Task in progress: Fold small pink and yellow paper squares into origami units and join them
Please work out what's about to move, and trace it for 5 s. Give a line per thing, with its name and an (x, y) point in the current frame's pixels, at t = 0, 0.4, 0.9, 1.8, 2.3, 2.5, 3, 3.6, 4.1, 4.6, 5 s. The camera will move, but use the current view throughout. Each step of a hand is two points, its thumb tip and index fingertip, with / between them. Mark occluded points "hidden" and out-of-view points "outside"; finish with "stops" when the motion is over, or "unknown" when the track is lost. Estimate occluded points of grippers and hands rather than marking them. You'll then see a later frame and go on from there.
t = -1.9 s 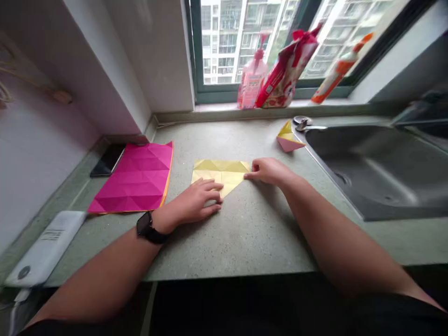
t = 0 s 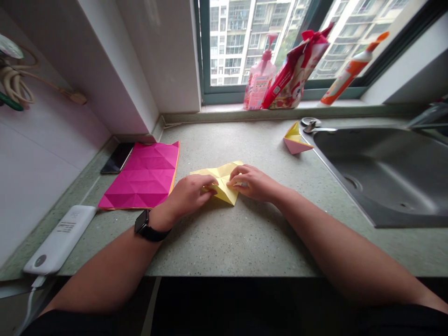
left hand: (210, 191)/(216, 188) (208, 184)/(210, 182) (214, 188)/(220, 188) (223, 201)/(228, 202) (220, 199)/(224, 200) (212, 192)/(213, 192) (197, 181)/(198, 182) (225, 204)/(230, 204) (198, 182)/(196, 180) (221, 205)/(225, 192) (210, 191)/(217, 181)
right hand: (232, 187)/(228, 190) (231, 190)/(227, 191) (231, 193)/(226, 190) (230, 188)/(225, 185) (230, 189)/(225, 185) (230, 189)/(225, 185) (230, 189)/(225, 186) (231, 188)/(224, 185) (230, 189)/(224, 185) (233, 182)/(226, 175) (238, 172)/(230, 168)

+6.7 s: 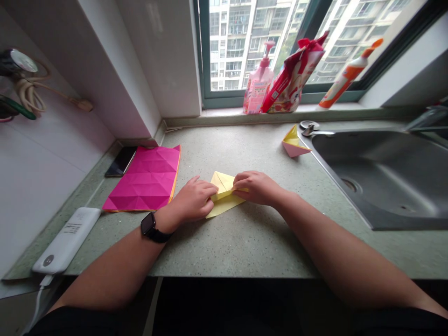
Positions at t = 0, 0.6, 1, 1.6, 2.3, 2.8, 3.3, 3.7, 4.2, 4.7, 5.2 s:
left hand: (209, 200)/(218, 198) (210, 191)/(216, 187) (208, 188)/(211, 183) (214, 200)/(226, 197) (219, 202)/(230, 196) (219, 201)/(228, 198) (218, 201)/(228, 194) (219, 200)/(226, 199) (201, 197)/(199, 200) (209, 189)/(210, 189) (220, 206)/(226, 199)
right hand: (234, 192)/(233, 195) (232, 190)/(232, 194) (234, 186)/(228, 185) (233, 185)/(228, 186) (228, 192)/(224, 182) (243, 195)/(235, 173) (247, 182)/(240, 168) (230, 189)/(226, 193) (229, 195)/(225, 197) (230, 195)/(225, 196) (226, 192)/(220, 185)

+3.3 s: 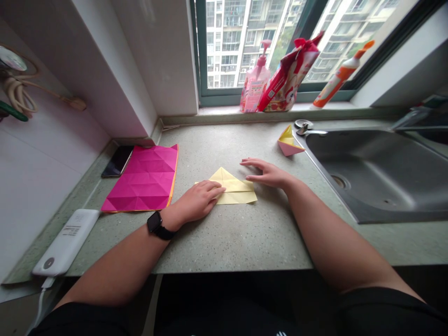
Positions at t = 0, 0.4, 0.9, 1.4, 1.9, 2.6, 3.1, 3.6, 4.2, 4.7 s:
left hand: (217, 200)/(226, 193) (218, 199)/(224, 198) (200, 196)/(198, 199) (208, 189)/(209, 189) (219, 205)/(224, 198) (202, 194)/(197, 200) (202, 195)/(195, 201) (218, 206)/(221, 196) (219, 210)/(222, 195) (208, 194)/(219, 190)
right hand: (244, 180)/(237, 167) (228, 188)/(224, 192) (227, 194)/(223, 195) (227, 194)/(223, 195) (224, 191)/(218, 184) (239, 193)/(231, 171) (248, 192)/(237, 172) (236, 176)/(232, 174) (237, 183)/(227, 175) (234, 183)/(228, 175)

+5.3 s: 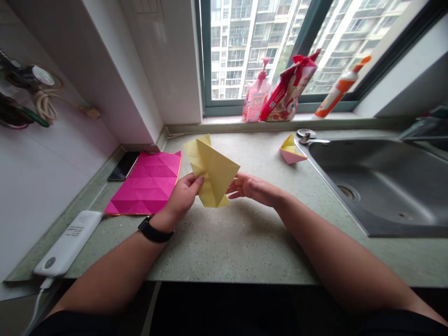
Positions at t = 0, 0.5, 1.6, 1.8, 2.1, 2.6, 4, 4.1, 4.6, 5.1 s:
pale yellow origami paper: (212, 173) (226, 183) (220, 188) stops
left hand: (208, 175)/(210, 176) (201, 185)/(200, 161) (210, 196)/(210, 200) (211, 197)/(210, 200) (213, 198)/(211, 203) (208, 195)/(211, 192) (212, 204)/(225, 205) (213, 205)/(224, 206) (213, 207)/(222, 207) (214, 208)/(221, 209)
right hand: (245, 180)/(223, 180) (233, 184)/(228, 174) (233, 195)/(231, 200) (234, 195)/(231, 199) (234, 196)/(227, 195) (234, 194)/(226, 190) (225, 199)/(230, 197) (224, 199)/(231, 197) (228, 199)/(233, 196) (248, 199)/(252, 193)

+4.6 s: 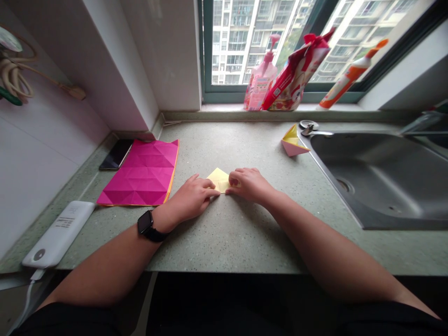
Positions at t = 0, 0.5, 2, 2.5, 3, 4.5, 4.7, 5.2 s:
pale yellow origami paper: (220, 182) (221, 182) (215, 184) (214, 183) (215, 183) (209, 187) stops
left hand: (211, 199)/(221, 199) (212, 200)/(219, 201) (196, 204)/(192, 200) (195, 168)/(192, 174) (183, 175)/(203, 174) (212, 175)/(213, 170) stops
right hand: (226, 191)/(232, 187) (246, 191)/(251, 185) (225, 195)/(221, 196) (227, 195)/(220, 194) (231, 192)/(221, 194) (227, 188)/(227, 191) (228, 187)/(229, 190) (227, 186)/(229, 187)

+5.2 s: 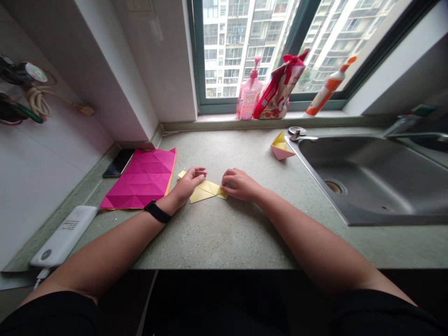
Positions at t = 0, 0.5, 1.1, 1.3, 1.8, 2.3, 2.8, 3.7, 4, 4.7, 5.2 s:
pale yellow origami paper: (204, 189) (204, 185) (203, 186) (203, 186) (203, 186) (203, 186) (203, 185) (207, 187) (208, 184) (219, 195) (224, 192)
left hand: (205, 176)/(206, 172) (216, 199)/(222, 195) (217, 199)/(221, 195) (218, 199)/(222, 193) (218, 201)/(219, 196) (212, 206)/(213, 201) (212, 203)/(211, 202) (216, 206)/(216, 196) (214, 200)/(216, 192) (202, 193)/(212, 183) (200, 189)/(199, 192)
right hand: (221, 189)/(223, 190) (221, 188)/(223, 189) (222, 190)/(218, 181) (224, 189)/(219, 181) (224, 189)/(219, 181) (219, 192)/(216, 180) (229, 189)/(225, 175) (220, 188)/(216, 179) (221, 191)/(215, 179) (239, 185)/(225, 176) (239, 178)/(230, 176)

